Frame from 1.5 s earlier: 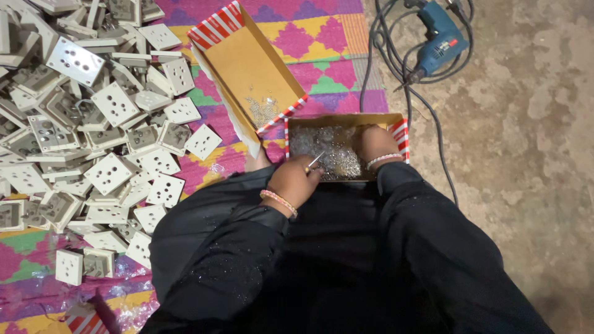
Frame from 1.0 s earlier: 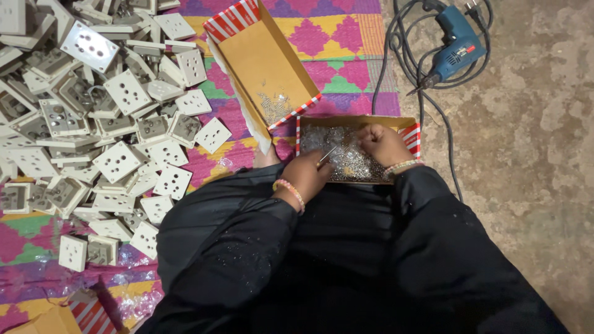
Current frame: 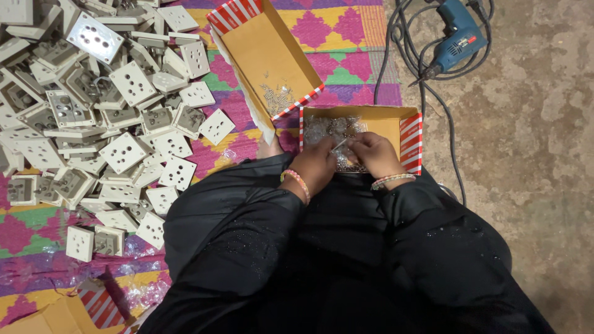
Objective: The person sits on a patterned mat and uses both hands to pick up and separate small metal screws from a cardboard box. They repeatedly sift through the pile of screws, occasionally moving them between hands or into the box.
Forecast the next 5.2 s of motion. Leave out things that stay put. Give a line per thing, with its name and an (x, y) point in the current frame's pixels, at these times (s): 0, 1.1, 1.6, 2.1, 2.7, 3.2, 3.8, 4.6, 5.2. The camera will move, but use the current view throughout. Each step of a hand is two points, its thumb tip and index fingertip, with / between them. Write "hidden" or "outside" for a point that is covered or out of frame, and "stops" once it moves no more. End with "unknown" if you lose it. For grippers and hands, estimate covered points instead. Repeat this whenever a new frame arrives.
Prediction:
thin metal pin tool: (339, 145) (336, 150) (337, 144) (338, 139) (302, 115) (335, 133) (334, 130) (333, 127) hidden
left hand: (334, 154)/(333, 144) (326, 158)/(328, 157) (331, 148)/(328, 149) (328, 147)/(327, 143) (304, 130)/(302, 131) (340, 142)/(333, 142) (326, 135)/(324, 137) (331, 137)/(325, 133) (337, 140)/(342, 135)
right hand: (350, 143)/(348, 144) (348, 146)/(346, 142) (338, 145)/(339, 136) (337, 145)/(342, 146) (343, 167)/(341, 168) (346, 151)/(353, 153) (344, 154)/(350, 157) (358, 143)/(357, 142) (360, 150)/(352, 143)

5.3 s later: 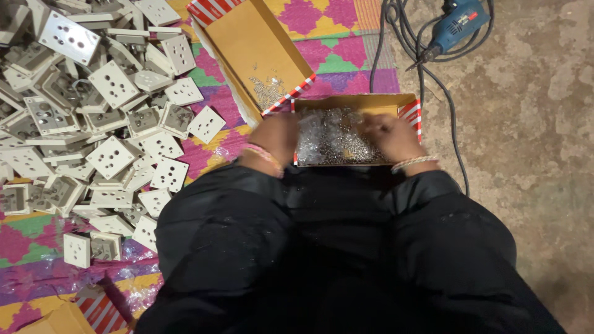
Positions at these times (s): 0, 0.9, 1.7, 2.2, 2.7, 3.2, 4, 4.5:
thin metal pin tool: hidden (320, 130) (340, 143) (334, 135) hidden hidden (326, 121) (338, 130)
left hand: (288, 133)/(290, 130) (325, 143)/(317, 143) (328, 152)/(326, 148) (324, 147)/(326, 141) (320, 153)/(322, 152) (312, 140)/(308, 133) (325, 136)/(322, 134) (325, 139)/(323, 138)
right hand: (369, 129)/(367, 118) (350, 137)/(346, 124) (333, 151)/(331, 148) (348, 129)/(343, 128) (335, 142)/(332, 137) (329, 142)/(333, 138) (333, 141)/(332, 140) (336, 144)/(338, 146)

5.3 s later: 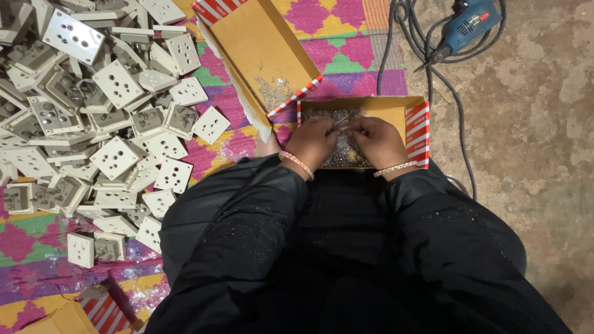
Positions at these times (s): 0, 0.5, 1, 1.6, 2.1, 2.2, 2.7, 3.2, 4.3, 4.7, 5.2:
thin metal pin tool: (342, 122) (338, 124) (347, 124) (346, 127) (343, 121) (342, 123) (326, 110) (298, 133) (335, 132) (353, 143) (343, 135)
left hand: (336, 134)/(332, 131) (341, 136)/(335, 135) (331, 134)/(329, 129) (339, 136)/(333, 135) (339, 133)/(334, 130) (338, 134)/(333, 130) (322, 119)/(312, 123) (292, 144)/(287, 135) (336, 143)/(330, 141) (341, 149)/(340, 145) (334, 141)/(333, 137)
right hand: (352, 135)/(350, 129) (350, 132)/(351, 128) (343, 138)/(350, 140) (350, 134)/(352, 128) (351, 134)/(349, 128) (350, 135)/(347, 128) (373, 123)/(375, 118) (365, 126)/(366, 114) (346, 143)/(343, 133) (346, 148)/(340, 145) (361, 127)/(356, 126)

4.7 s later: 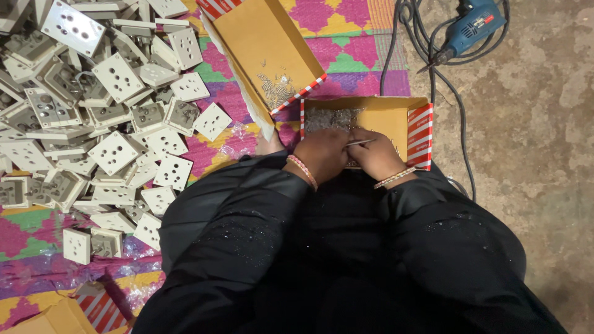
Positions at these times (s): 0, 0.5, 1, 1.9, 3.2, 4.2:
thin metal pin tool: (358, 142) (348, 133) (350, 135) hidden (350, 115) (349, 117)
left hand: (346, 148)/(345, 144) (339, 140)/(338, 136) (339, 139)/(337, 139) (333, 134)/(329, 132) (337, 124)/(333, 120) (347, 126)/(343, 118)
right hand: (350, 147)/(344, 144) (366, 126)/(361, 125) (366, 126)/(363, 127) (340, 132)/(340, 124) (348, 132)/(354, 141) (352, 130)/(352, 125)

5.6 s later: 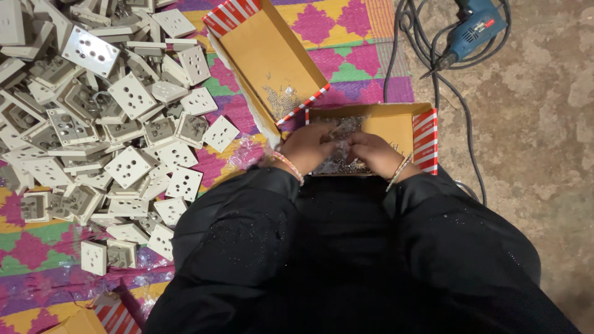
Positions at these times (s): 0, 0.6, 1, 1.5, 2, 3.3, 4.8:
thin metal pin tool: (336, 130) (342, 124) (346, 130) (348, 133) hidden (340, 115) (340, 117)
left hand: (337, 146)/(336, 136) (338, 140)/(331, 139) (340, 140)/(334, 131) (336, 145)/(336, 142) (328, 152)/(330, 149) (339, 134)/(333, 131) (335, 131)/(331, 126)
right hand: (353, 150)/(348, 153) (342, 139)/(342, 141) (340, 147)/(332, 141) (361, 124)/(352, 127) (346, 135)/(345, 135) (350, 137)/(349, 137) (348, 140)/(352, 144)

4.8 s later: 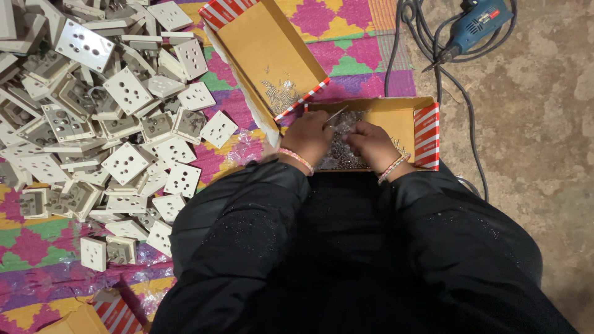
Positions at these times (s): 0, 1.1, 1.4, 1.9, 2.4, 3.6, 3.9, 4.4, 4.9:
thin metal pin tool: (336, 114) (343, 118) (344, 119) (348, 125) (344, 114) (312, 133) (317, 134) (344, 146) (339, 124)
left hand: (331, 128)/(327, 123) (339, 133)/(337, 128) (343, 134)/(335, 129) (343, 138)/(335, 135) (341, 134)/(337, 132) (306, 147)/(301, 142) (311, 147)/(306, 144) (345, 156)/(338, 149) (348, 138)/(339, 131)
right hand: (344, 137)/(348, 141) (352, 132)/(353, 129) (354, 134)/(354, 126) (348, 138)/(347, 132) (346, 137)/(344, 133) (368, 136)/(370, 133) (385, 161)/(381, 147) (363, 138)/(356, 130) (366, 137)/(366, 135)

